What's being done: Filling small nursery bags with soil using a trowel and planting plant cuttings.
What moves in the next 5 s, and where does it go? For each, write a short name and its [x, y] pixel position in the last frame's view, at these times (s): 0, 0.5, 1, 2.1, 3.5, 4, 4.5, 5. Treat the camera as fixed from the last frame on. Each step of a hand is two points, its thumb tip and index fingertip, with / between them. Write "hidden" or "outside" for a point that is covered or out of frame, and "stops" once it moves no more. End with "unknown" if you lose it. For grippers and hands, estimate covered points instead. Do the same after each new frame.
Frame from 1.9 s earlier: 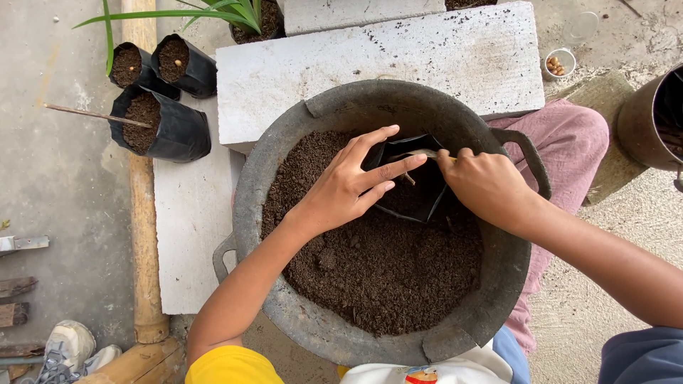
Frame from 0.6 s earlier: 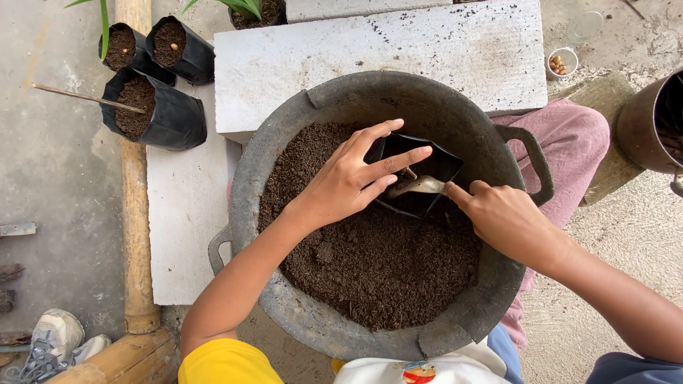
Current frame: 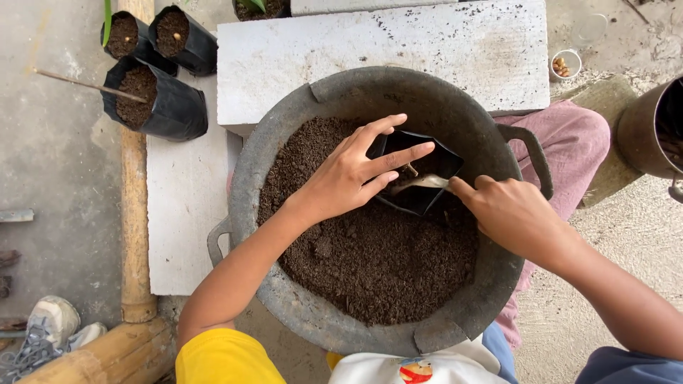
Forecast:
small metal trowel with yellow-banded handle: [444, 183] [381, 219] [383, 221] [384, 243] [454, 155] [449, 160] [424, 152] [429, 141]
left hand: [391, 171]/[425, 148] [358, 135]/[351, 80] [354, 134]/[347, 83] [353, 140]/[351, 94] [381, 162]/[422, 151] [377, 161]/[421, 151] [375, 162]/[419, 149] [376, 162]/[417, 148]
right hand: [484, 199]/[460, 170] [394, 243]/[381, 220] [397, 249]/[388, 226] [404, 259]/[394, 256] [481, 180]/[466, 136] [479, 182]/[460, 144] [451, 165]/[425, 141] [460, 156]/[432, 132]

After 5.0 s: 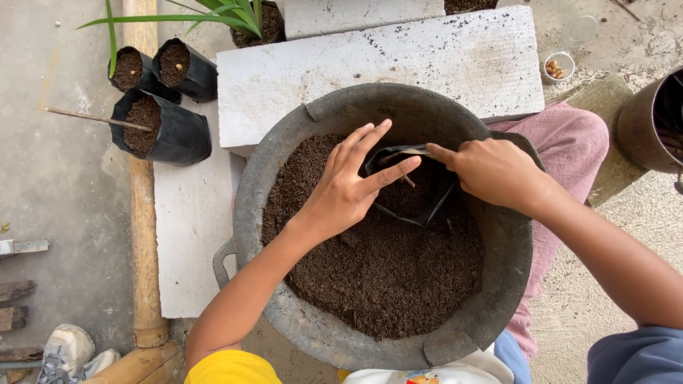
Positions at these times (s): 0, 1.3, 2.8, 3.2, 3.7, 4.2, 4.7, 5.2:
small metal trowel with yellow-banded handle: [427, 153] [448, 162] [439, 228] [371, 224] [342, 244] [319, 233] [329, 242] [384, 258]
left hand: [375, 176]/[413, 162] [377, 177]/[414, 165] [361, 165]/[390, 148] [334, 146]/[312, 94] [329, 145]/[295, 88] [331, 145]/[295, 88] [328, 147]/[298, 91] [337, 151]/[335, 110]
right hand: [459, 166]/[430, 144] [477, 177]/[462, 143] [475, 256]/[455, 224] [383, 246]/[368, 228] [348, 263]/[338, 251] [325, 253]/[320, 253] [342, 252]/[338, 257] [409, 269]/[397, 270]

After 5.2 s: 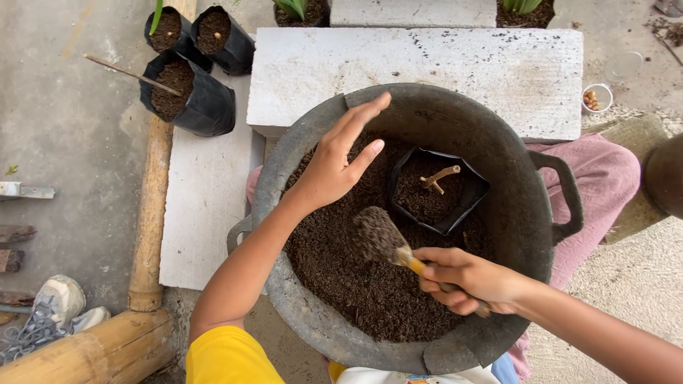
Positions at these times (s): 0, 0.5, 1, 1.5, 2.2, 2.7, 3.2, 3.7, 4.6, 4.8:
small metal trowel with yellow-banded handle: [404, 257] [509, 233] [480, 178] [486, 180] [457, 205] [466, 201] [476, 202] [485, 193] [485, 177] [458, 180]
left hand: [382, 142]/[389, 99] [403, 177]/[414, 173] [403, 190]/[424, 179] [395, 189]/[423, 177] stops
right hand: [428, 272]/[416, 272] [534, 253]/[508, 247] [497, 212]/[493, 181] [530, 217]/[509, 174] [510, 234]/[475, 198] [519, 234]/[483, 198] [526, 226]/[487, 192] [519, 217]/[485, 183] [528, 203]/[494, 165] [495, 199]/[461, 165]

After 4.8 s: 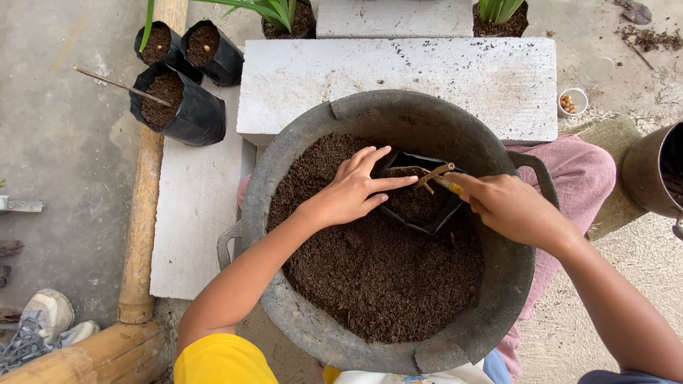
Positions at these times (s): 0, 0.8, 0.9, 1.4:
small metal trowel with yellow-banded handle: [445, 182] [459, 174] [459, 170] [453, 169]
right hand: [481, 200]/[448, 168] [496, 196]/[473, 163] [494, 197]/[472, 160] [491, 192]/[465, 161]

